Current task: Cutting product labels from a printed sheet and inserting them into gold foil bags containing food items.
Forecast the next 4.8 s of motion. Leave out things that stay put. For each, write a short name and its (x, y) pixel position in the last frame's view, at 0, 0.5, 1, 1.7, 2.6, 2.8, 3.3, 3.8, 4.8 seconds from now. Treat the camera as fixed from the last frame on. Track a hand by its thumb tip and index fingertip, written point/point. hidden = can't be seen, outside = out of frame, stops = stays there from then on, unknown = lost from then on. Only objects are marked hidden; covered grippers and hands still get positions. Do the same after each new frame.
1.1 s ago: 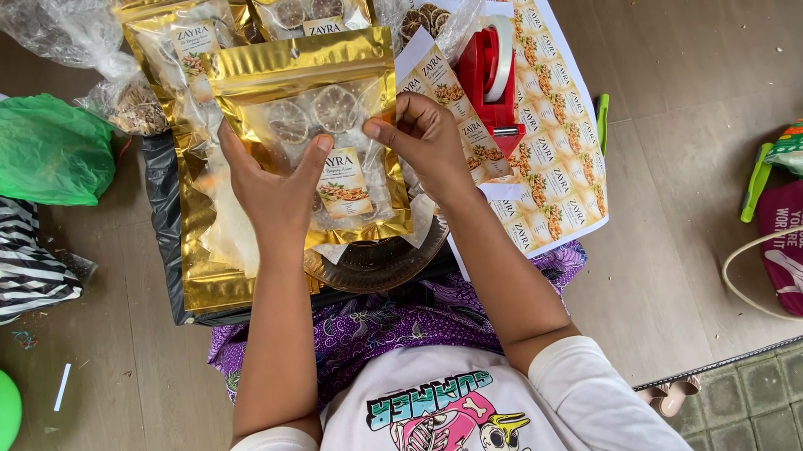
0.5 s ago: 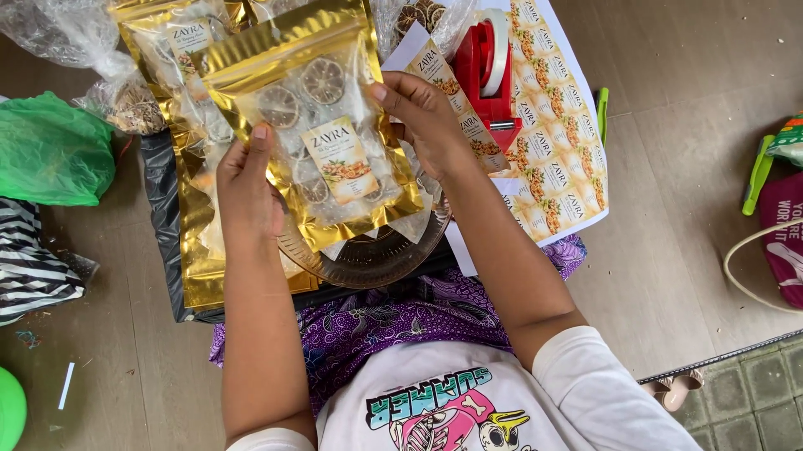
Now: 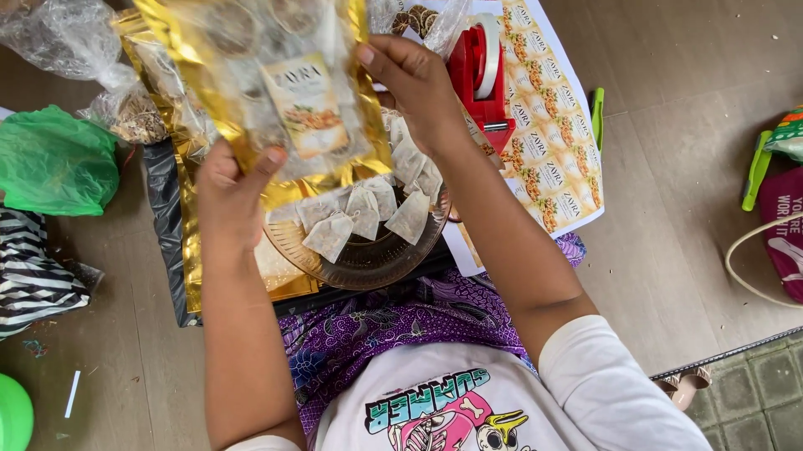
gold foil pouch with Zayra label: (276, 81) (254, 47) (179, 50) outside outside outside outside (180, 5) outside
gold foil pouch with Zayra label: (289, 18) (289, 18) (289, 18) (291, 6) (298, 8) (305, 8) outside (294, 6) outside
left hand: (279, 154)/(259, 154) (246, 123)/(237, 95) (197, 145)/(186, 131) (156, 97)/(120, 135) (156, 95)/(134, 119) (147, 92)/(126, 90) (211, 91)/(183, 114) (231, 99)/(185, 89) (264, 88)/(261, 49)
right hand: (362, 58)/(352, 48) (349, 91)/(342, 73) (373, 61)/(359, 40) outside outside outside outside outside outside

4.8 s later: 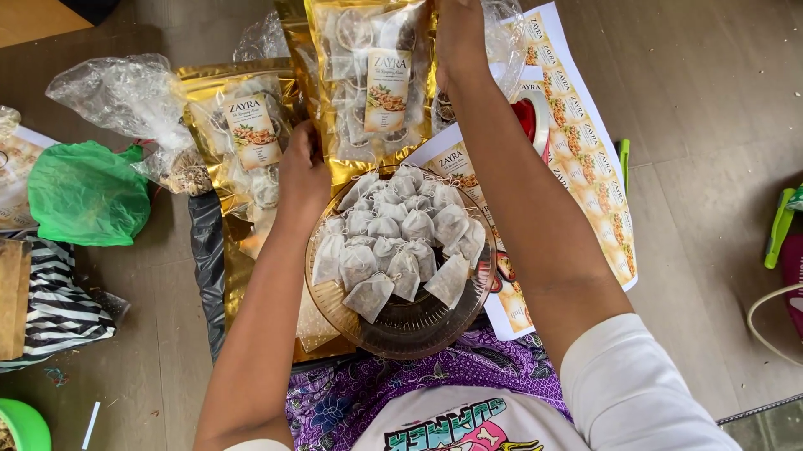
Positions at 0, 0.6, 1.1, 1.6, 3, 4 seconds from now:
gold foil pouch with Zayra label: (320, 88) (387, 102) stops
gold foil pouch with Zayra label: (374, 73) (304, 92) (311, 120) stops
left hand: (320, 159)/(319, 121) (293, 167)/(276, 148) (290, 190)/(261, 155) (280, 95)/(207, 30) (289, 68)/(282, 19) (311, 205)/(284, 168)
right hand: outside outside (358, 41)/(366, 60) (339, 70)/(345, 61) (325, 68)/(364, 37) (379, 128)/(383, 109)

